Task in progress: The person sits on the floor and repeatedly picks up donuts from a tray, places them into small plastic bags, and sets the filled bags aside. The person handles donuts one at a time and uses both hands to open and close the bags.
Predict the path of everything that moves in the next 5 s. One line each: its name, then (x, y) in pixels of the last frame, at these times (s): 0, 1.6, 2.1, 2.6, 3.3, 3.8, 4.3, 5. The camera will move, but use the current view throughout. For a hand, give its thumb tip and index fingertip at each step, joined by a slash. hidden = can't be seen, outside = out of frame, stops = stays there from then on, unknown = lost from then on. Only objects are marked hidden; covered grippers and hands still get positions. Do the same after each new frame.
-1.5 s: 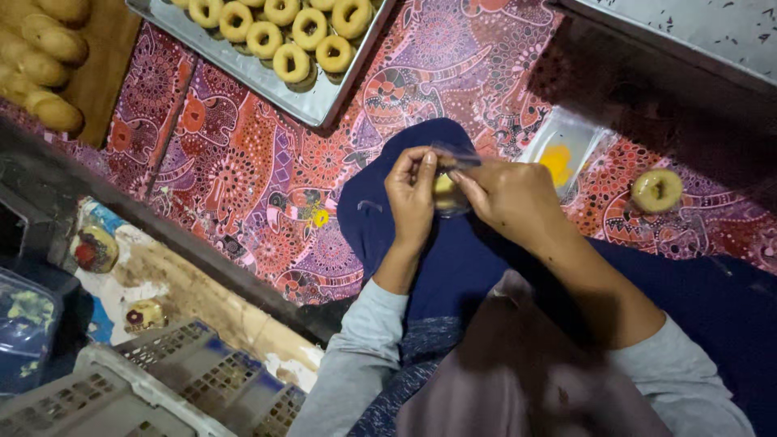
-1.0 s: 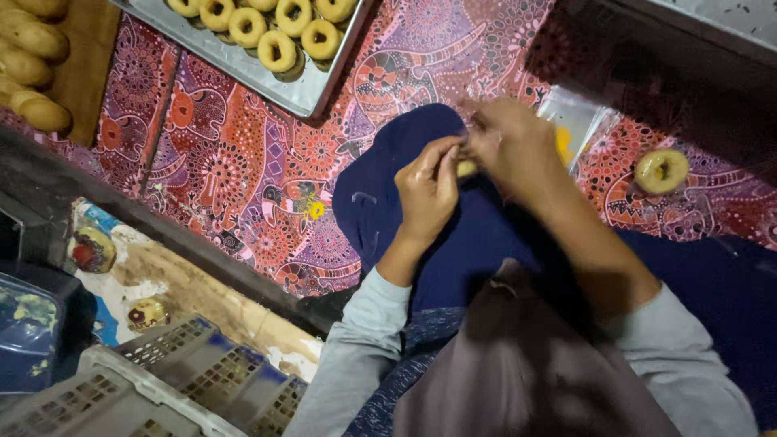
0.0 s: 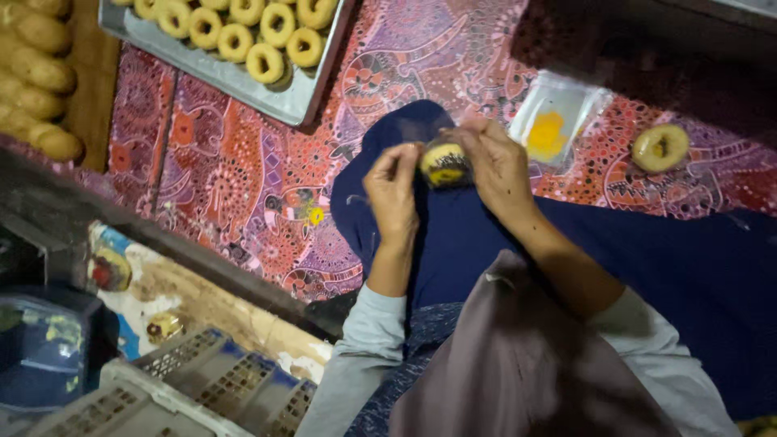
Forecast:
sprinkled donut: (446, 165) (693, 146) stops
clear bag with yellow logo: (442, 155) (695, 145) stops
sprinkled donut: hidden hidden hidden outside (573, 40) (554, 71) (455, 198) (465, 172)
clear bag with yellow logo: hidden (606, 92) (539, 28) (529, 3) (585, 22) (565, 87) (455, 186) (462, 168)
left hand: (414, 147)/(420, 146) (583, 80)/(592, 61) outside outside (618, 35)/(611, 6) (581, 184)/(579, 134) (439, 157)/(444, 151) (454, 182)/(438, 155)
right hand: (467, 135)/(454, 133) (617, 93)/(623, 50) unknown

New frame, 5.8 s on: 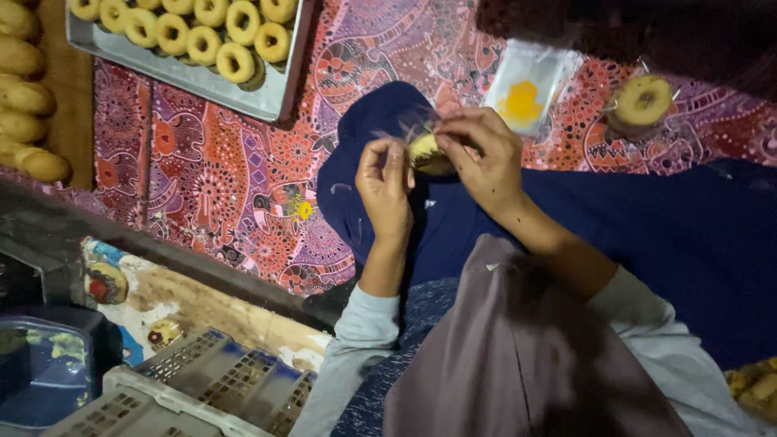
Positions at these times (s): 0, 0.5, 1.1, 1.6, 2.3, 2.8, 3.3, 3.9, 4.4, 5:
donut in clear bag: (631, 121) (631, 121) (697, 122) (752, 122) outside hidden hidden hidden hidden hidden
sprinkled donut: (643, 100) (643, 100) (776, 95) outside outside hidden hidden hidden hidden hidden
clear bag with yellow logo: (642, 97) (642, 97) outside outside outside hidden hidden hidden hidden hidden
sprinkled donut: (430, 153) (418, 160) (671, 77) (761, 75) outside hidden hidden hidden hidden hidden
clear bag with yellow logo: (424, 146) (419, 157) (671, 77) (764, 73) outside hidden hidden hidden hidden hidden
clear bag with yellow logo: hidden hidden hidden hidden (564, 45) (603, 56) (636, 12) outside outside outside
left hand: (397, 143)/(400, 147) (395, 170)/(399, 178) (643, 60)/(628, 67) (678, 102)/(690, 92) (547, 29)/(540, 26) (601, 74)/(618, 65) (605, 20)/outside outside outside (566, 29)/outside
right hand: (439, 137)/(441, 124) (449, 153)/(451, 150) (681, 58)/(713, 32) (773, 94)/outside outside outside (674, 61)/(709, 7) outside unknown

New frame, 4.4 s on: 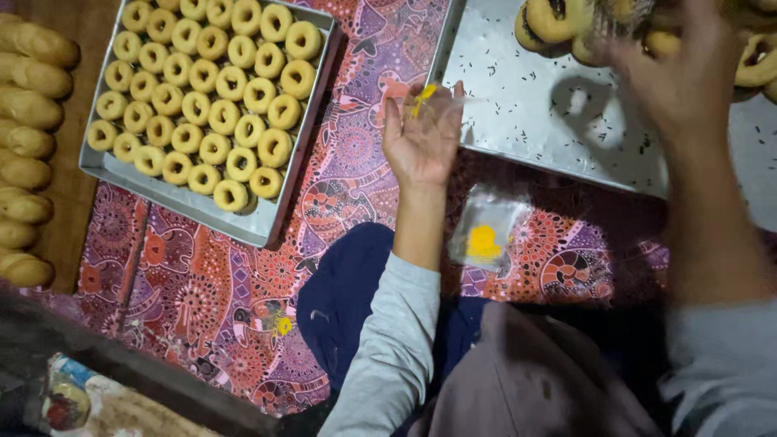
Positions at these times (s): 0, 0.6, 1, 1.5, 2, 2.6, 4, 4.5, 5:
sprinkled donut: (545, 79) (490, 142) (395, 279) (393, 288) (400, 277) (414, 261) hidden (556, 223) (556, 223)
clear bag with yellow logo: (435, 104) (492, 130) (398, 260) (395, 269) (401, 259) (403, 236) hidden (556, 222) (556, 222)
clear bag with yellow logo: hidden hidden hidden hidden hidden hidden (488, 181) (498, 182) (483, 150)
left hand: (385, 99)/(412, 89) (502, 203)/(469, 145) (376, 253)/(386, 247) (383, 261)/(385, 249) (383, 256)/(383, 241) (385, 268)/(376, 251) (479, 188)/(482, 179) (482, 172)/(479, 152) (506, 208)/(512, 191)

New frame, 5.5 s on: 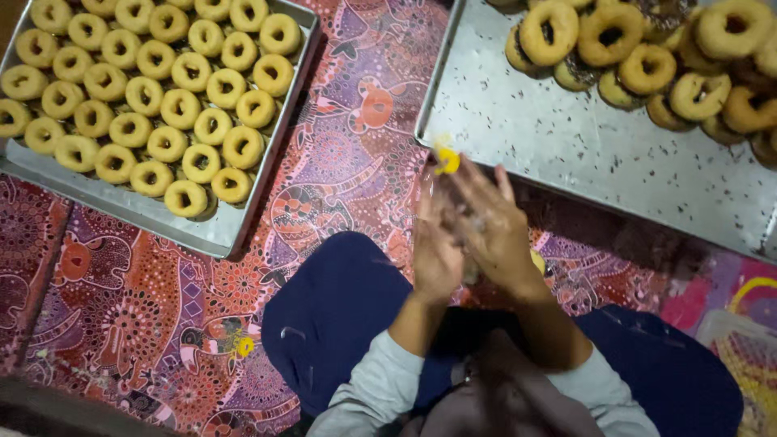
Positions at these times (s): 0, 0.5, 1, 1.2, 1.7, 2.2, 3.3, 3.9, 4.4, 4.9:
sprinkled donut: (549, 32) (549, 32) (531, 14) (556, 16) (408, 198) (448, 173) (392, 362) (389, 352) (387, 339) (478, 277)
clear bag with yellow logo: (452, 168) (394, 166) (373, 179) (372, 176) (389, 186) (452, 168) (391, 346) (385, 337) (387, 333) (477, 274)
left hand: (423, 223)/(431, 176) (402, 185)/(423, 153) (363, 170)/(362, 161) (345, 167)/(360, 156) (349, 176)/(371, 149) (473, 243)/(436, 184) (383, 321)/(385, 307) (361, 325)/(358, 304) (357, 341)/(363, 344) (454, 279)/(449, 274)
right hand: (444, 219)/(449, 179) (406, 200)/(398, 180) (524, 25)/(550, 20) (541, 28)/(588, 1) (423, 228)/(441, 181) (455, 196)/(475, 155) (389, 320)/(374, 297) (403, 311)/(390, 298) (408, 315)/(413, 317) (483, 255)/(487, 237)

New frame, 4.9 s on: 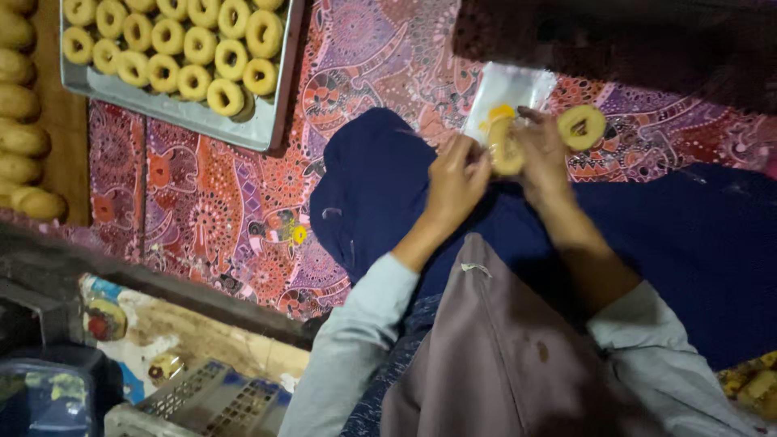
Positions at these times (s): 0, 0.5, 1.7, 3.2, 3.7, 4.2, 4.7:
sprinkled donut: (506, 146) (587, 119) (580, 132) stops
clear bag with yellow logo: (506, 143) (587, 119) (580, 132) stops
sprinkled donut: hidden hidden hidden (463, 59) (413, 189) (415, 196) (425, 185)
clear bag with yellow logo: hidden (507, 108) (462, 78) (466, 62) (412, 179) (412, 184) (428, 176)
left hand: (481, 152)/(474, 147) (494, 97)/(500, 82) (443, 63)/(421, 39) (486, 140)/(434, 92) (392, 171)/(407, 166) (406, 170)/(411, 160) (406, 169)/(410, 165)
right hand: (519, 130)/(527, 111) (583, 101)/(610, 78) (488, 112)/(481, 84) (467, 95)/(476, 37) (418, 176)/(430, 164) (412, 180)/(399, 162) (467, 134)/(460, 113)

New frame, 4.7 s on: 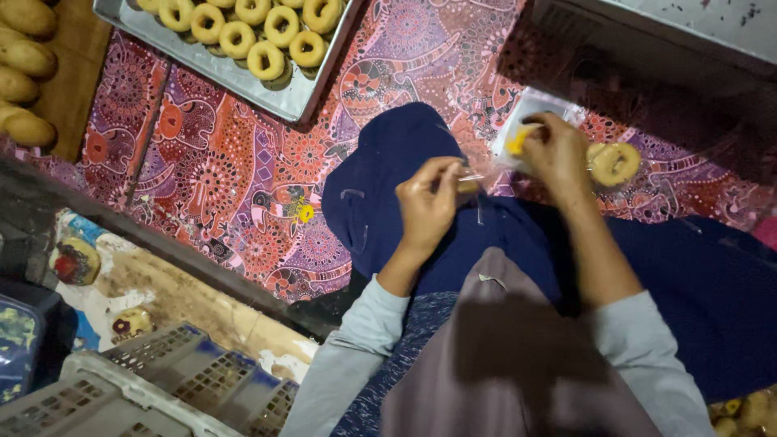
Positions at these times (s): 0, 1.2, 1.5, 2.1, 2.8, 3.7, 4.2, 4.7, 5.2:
sprinkled donut: (597, 160) (597, 160) (597, 160) (597, 160) (597, 160) outside hidden hidden hidden
clear bag with yellow logo: (597, 160) (597, 160) (597, 160) (597, 160) (597, 160) outside hidden hidden hidden
sprinkled donut: (616, 164) (616, 164) (616, 164) (616, 164) (616, 164) (740, 151) hidden hidden hidden
clear bag with yellow logo: (616, 164) (616, 164) (616, 164) (616, 164) (616, 164) (740, 151) hidden hidden hidden
sprinkled donut: (466, 186) (460, 186) (461, 192) (463, 203) (477, 163) (676, 131) hidden hidden hidden
clear bag with yellow logo: (471, 177) (466, 169) (454, 177) (463, 184) (481, 162) (676, 131) hidden hidden hidden
clear bag with yellow logo: hidden hidden hidden (562, 127) (562, 127) (562, 127) (541, 116) (581, 156) (675, 197)
left hand: (451, 166)/(454, 162) (443, 166)/(449, 157) (449, 174)/(450, 164) (435, 177)/(425, 166) (470, 175)/(465, 179) (674, 139)/(669, 132) (544, 105)/(547, 90) (604, 173)/(612, 169) (689, 178)/(694, 161)
right hand: (516, 143)/(512, 121) (509, 160)/(513, 134) (463, 173)/(458, 140) (480, 190)/(474, 171) (499, 174)/(502, 165) (693, 143)/(693, 134) (715, 274)/(766, 254) (686, 181)/(731, 147) (714, 215)/(737, 195)

